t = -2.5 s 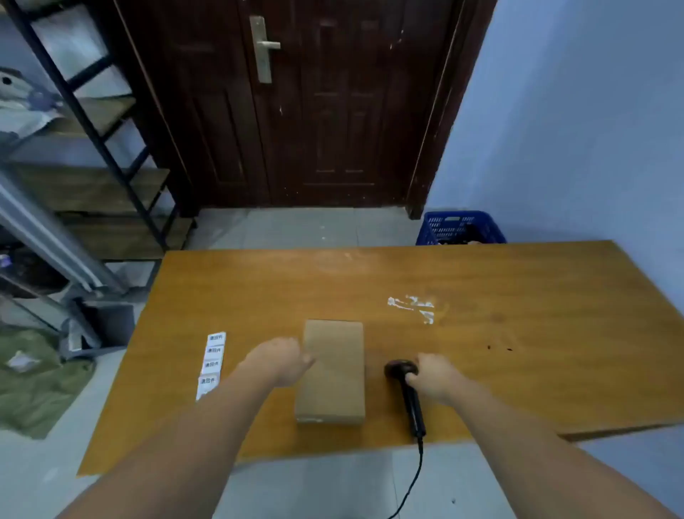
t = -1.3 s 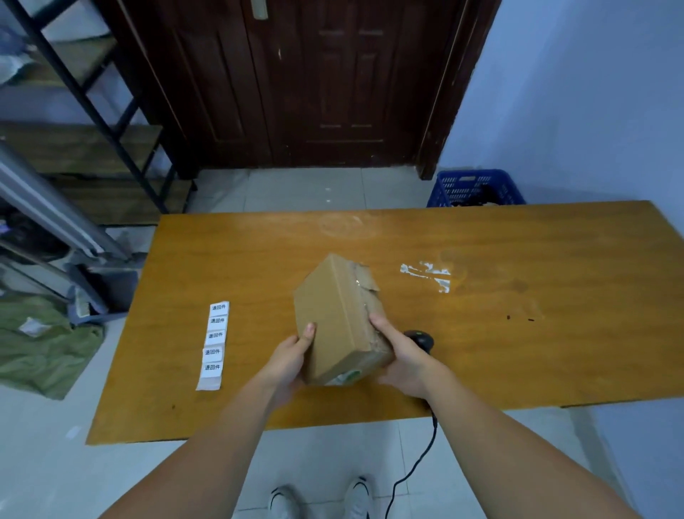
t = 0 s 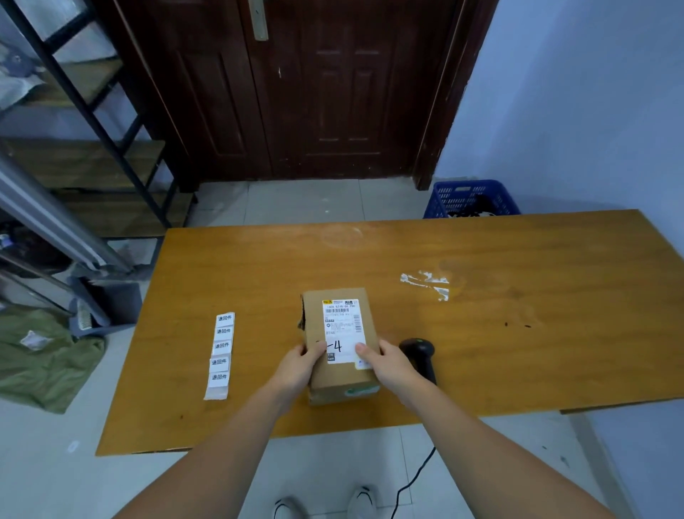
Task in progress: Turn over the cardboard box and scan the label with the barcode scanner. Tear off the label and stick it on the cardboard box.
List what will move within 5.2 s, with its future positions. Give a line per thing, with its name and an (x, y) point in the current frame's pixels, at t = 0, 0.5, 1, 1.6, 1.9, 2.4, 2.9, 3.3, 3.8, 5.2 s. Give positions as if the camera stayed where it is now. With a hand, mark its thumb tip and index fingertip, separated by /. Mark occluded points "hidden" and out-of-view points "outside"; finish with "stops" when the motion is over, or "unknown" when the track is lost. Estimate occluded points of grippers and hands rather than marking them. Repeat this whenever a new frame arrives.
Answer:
cardboard box: (339, 342) (347, 352) stops
black barcode scanner: (422, 362) (422, 362) (423, 363) (369, 340) (366, 341) (421, 350) (429, 368) (429, 367) hidden (421, 363)
left hand: (327, 341)/(326, 348) (328, 356)/(323, 357) (328, 357)/(321, 358) (337, 370)/(311, 386) (337, 371)/(310, 381) (335, 370)/(312, 378) (334, 369)/(313, 375) (331, 368)/(310, 383) (272, 347)/(258, 320) (209, 392)/(207, 370)
right hand: (357, 343)/(357, 340) (396, 344)/(408, 323) (416, 371)/(418, 372) (359, 341)/(368, 351) (358, 342)/(365, 353) (408, 349)/(411, 362) (416, 366)/(425, 377) (413, 361)/(436, 361) (308, 330)/(313, 306) (221, 387)/(228, 378)

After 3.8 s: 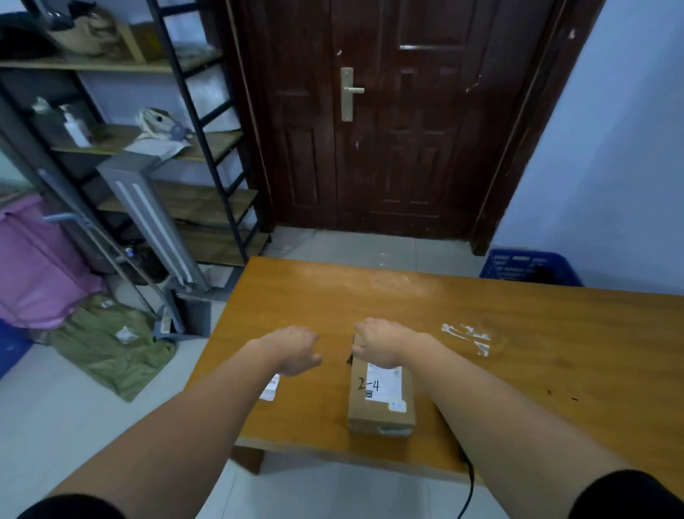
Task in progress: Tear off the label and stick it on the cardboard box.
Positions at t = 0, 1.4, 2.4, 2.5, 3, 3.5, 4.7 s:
small white sticker label: hidden (266, 381) (276, 351) (281, 343) (327, 330) (361, 329) (364, 338)
left hand: (321, 353)/(313, 332) (260, 392)/(262, 373) (270, 343)/(269, 361) (278, 343)/(269, 354) (322, 324)/(315, 333) (352, 323)/(344, 332) (358, 332)/(352, 341)
right hand: (352, 344)/(358, 328) (271, 388)/(276, 384) (283, 349)/(290, 351) (288, 342)/(293, 345) (336, 331)/(336, 333) (368, 329)/(372, 328) (369, 333)/(372, 338)

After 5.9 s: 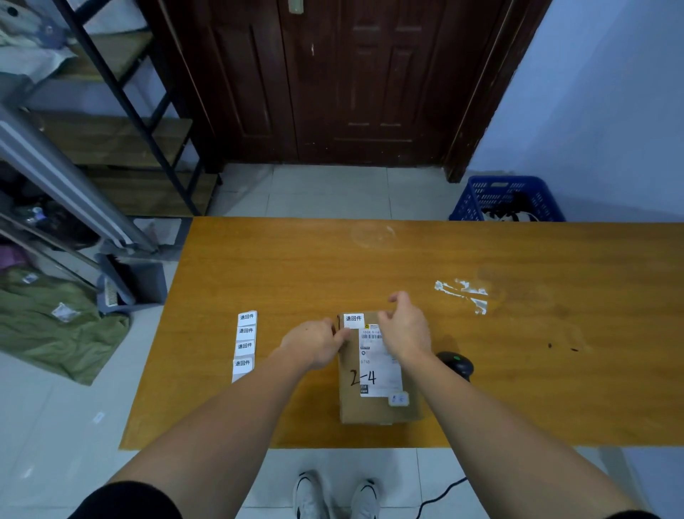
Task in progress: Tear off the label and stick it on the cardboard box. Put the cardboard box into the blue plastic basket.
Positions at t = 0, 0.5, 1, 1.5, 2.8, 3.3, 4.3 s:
cardboard box: (376, 367) (377, 376) (370, 295) (79, 175) hidden hidden hidden
small white sticker label: (354, 320) (356, 328) (332, 231) outside hidden hidden hidden
left hand: (346, 325)/(330, 336) (370, 367)/(344, 384) (357, 274)/(331, 306) (12, 121)/(100, 193) unknown
right hand: (380, 310)/(389, 296) (376, 378)/(379, 374) (382, 287)/(380, 291) (103, 138)/(157, 194) unknown

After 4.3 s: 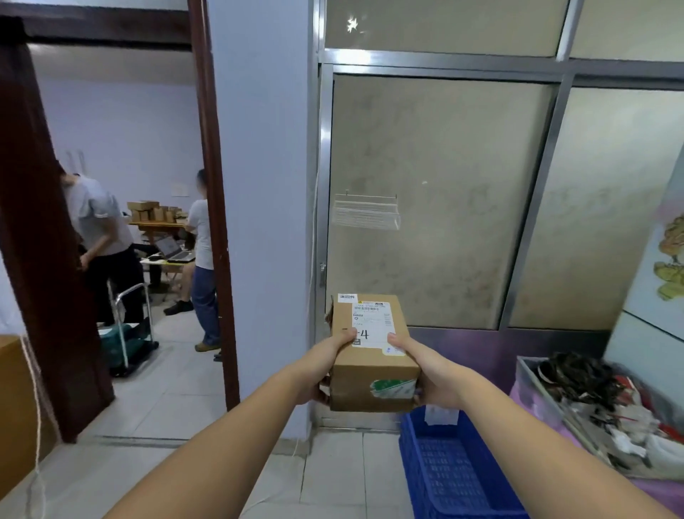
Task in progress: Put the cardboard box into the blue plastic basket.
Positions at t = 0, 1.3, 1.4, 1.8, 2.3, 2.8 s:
cardboard box: (370, 350) (412, 269) (420, 270) (458, 275) (483, 309) (464, 387)
small white sticker label: (347, 297) (407, 246) (415, 247) (455, 255) (489, 293) (473, 377)
left hand: (357, 330)/(357, 351) (408, 258)/(408, 272) (414, 259)/(414, 275) (453, 265)/(452, 281) (478, 301)/(480, 309) (458, 381)/(457, 384)
right hand: (384, 339)/(380, 357) (419, 264)/(417, 280) (425, 265)/(423, 281) (463, 272)/(462, 283) (483, 307)/(495, 321) (461, 390)/(464, 398)

